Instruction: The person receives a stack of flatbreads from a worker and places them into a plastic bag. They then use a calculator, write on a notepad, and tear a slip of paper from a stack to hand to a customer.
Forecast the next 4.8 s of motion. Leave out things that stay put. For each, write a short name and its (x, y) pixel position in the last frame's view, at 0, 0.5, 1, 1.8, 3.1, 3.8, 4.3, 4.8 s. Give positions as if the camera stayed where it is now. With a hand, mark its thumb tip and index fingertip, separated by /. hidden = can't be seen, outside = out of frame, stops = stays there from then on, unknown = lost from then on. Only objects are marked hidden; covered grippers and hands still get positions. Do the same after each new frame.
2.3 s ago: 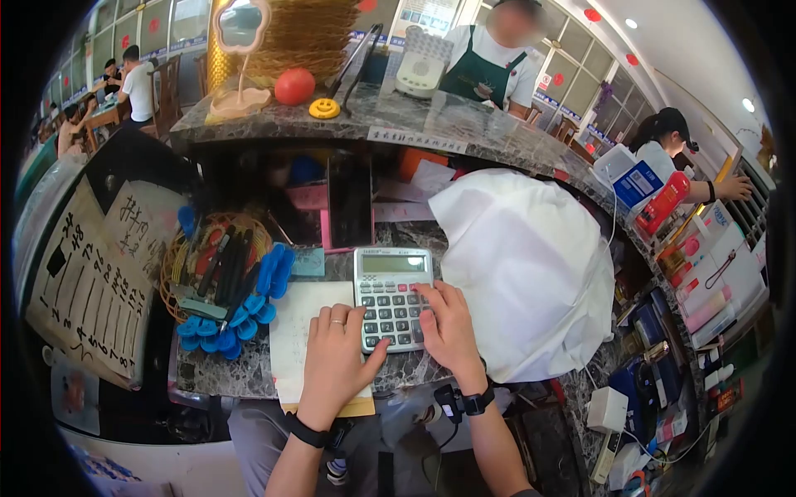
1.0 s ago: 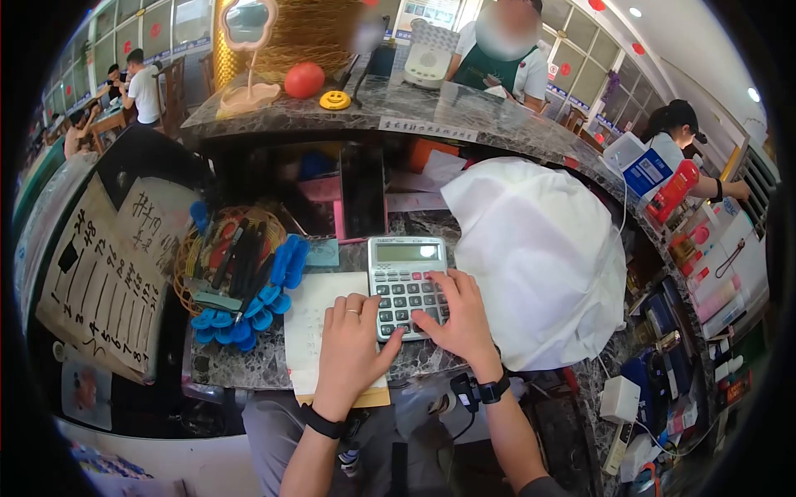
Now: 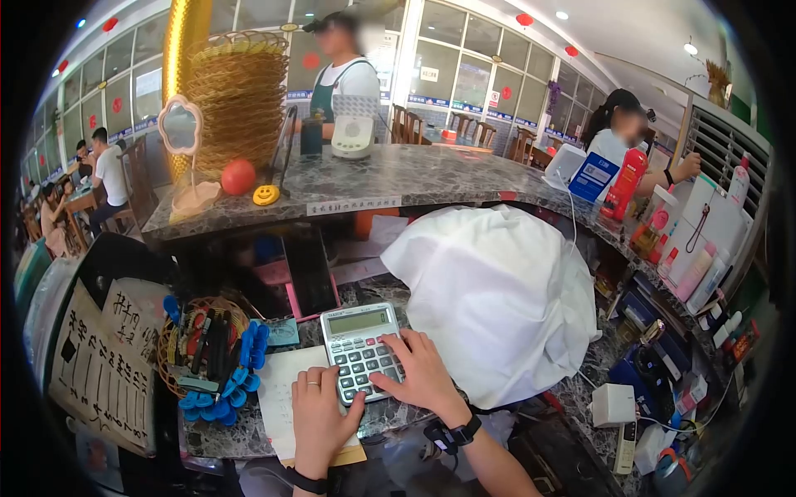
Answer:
right hand: (372, 377)/(386, 337) (371, 378)/(386, 339) (372, 377)/(386, 339) (376, 371)/(387, 334) (380, 364)/(397, 323) (380, 362)/(398, 325) (383, 361)/(386, 329) (384, 362)/(389, 326)

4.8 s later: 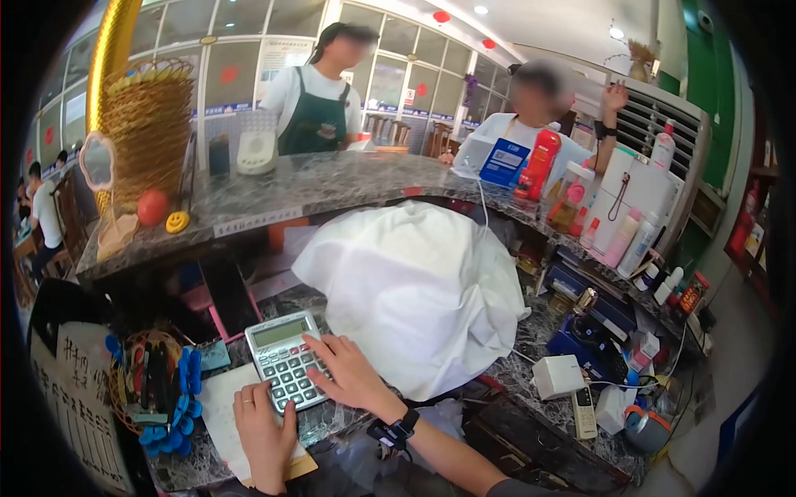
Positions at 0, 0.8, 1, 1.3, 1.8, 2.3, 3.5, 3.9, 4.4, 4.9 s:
left hand: (290, 407)/(270, 388) (289, 406)/(267, 386) (290, 407)/(267, 386) (289, 407)/(267, 391) (293, 409)/(273, 404) (292, 408)/(273, 403) (294, 406)/(273, 397) (292, 401)/(266, 382) (292, 404)/(265, 384) (290, 407)/(269, 388)
right hand: (310, 370)/(308, 334) (309, 371)/(307, 338) (308, 370)/(307, 335) (310, 372)/(308, 339) (312, 370)/(310, 341) (330, 348)/(330, 329) (337, 344)/(339, 343) (338, 345)/(345, 322) (343, 342)/(349, 344) (338, 344)/(342, 345)

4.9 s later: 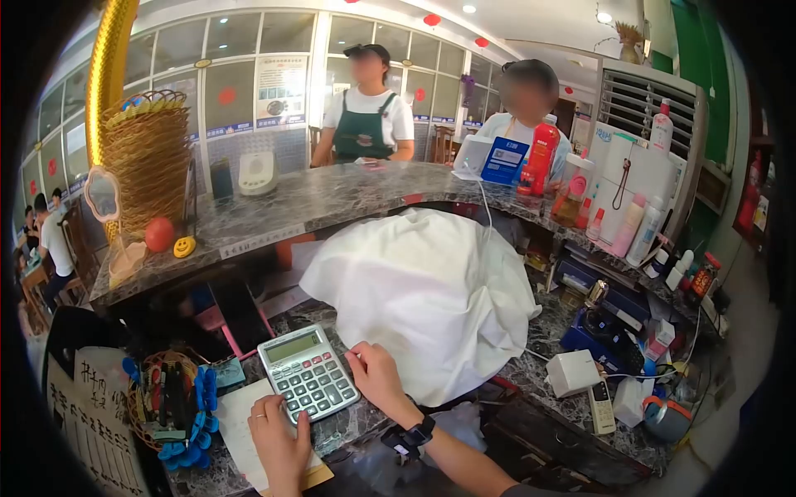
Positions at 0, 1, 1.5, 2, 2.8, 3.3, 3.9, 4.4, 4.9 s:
right hand: (348, 354)/(353, 355) (347, 360)/(355, 364) (344, 361)/(351, 364) (350, 362)/(354, 366) (352, 361)/(355, 366) (353, 358)/(359, 365) (353, 358)/(360, 364) (374, 329)/(387, 310) (351, 351)/(359, 349)

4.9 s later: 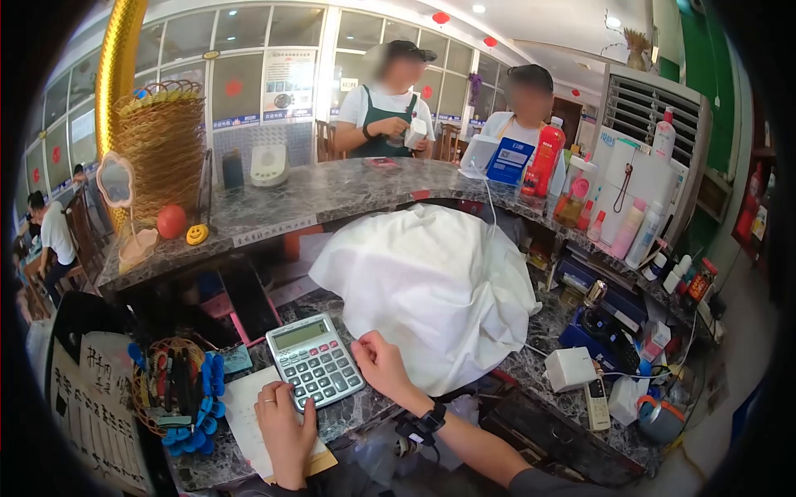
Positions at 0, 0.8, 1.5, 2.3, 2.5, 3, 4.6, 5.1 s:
right hand: (358, 340)/(365, 338) (346, 352)/(361, 363) (344, 352)/(359, 362) (359, 343)/(358, 332) (339, 355)/(343, 339) (326, 375)/(327, 344) unknown

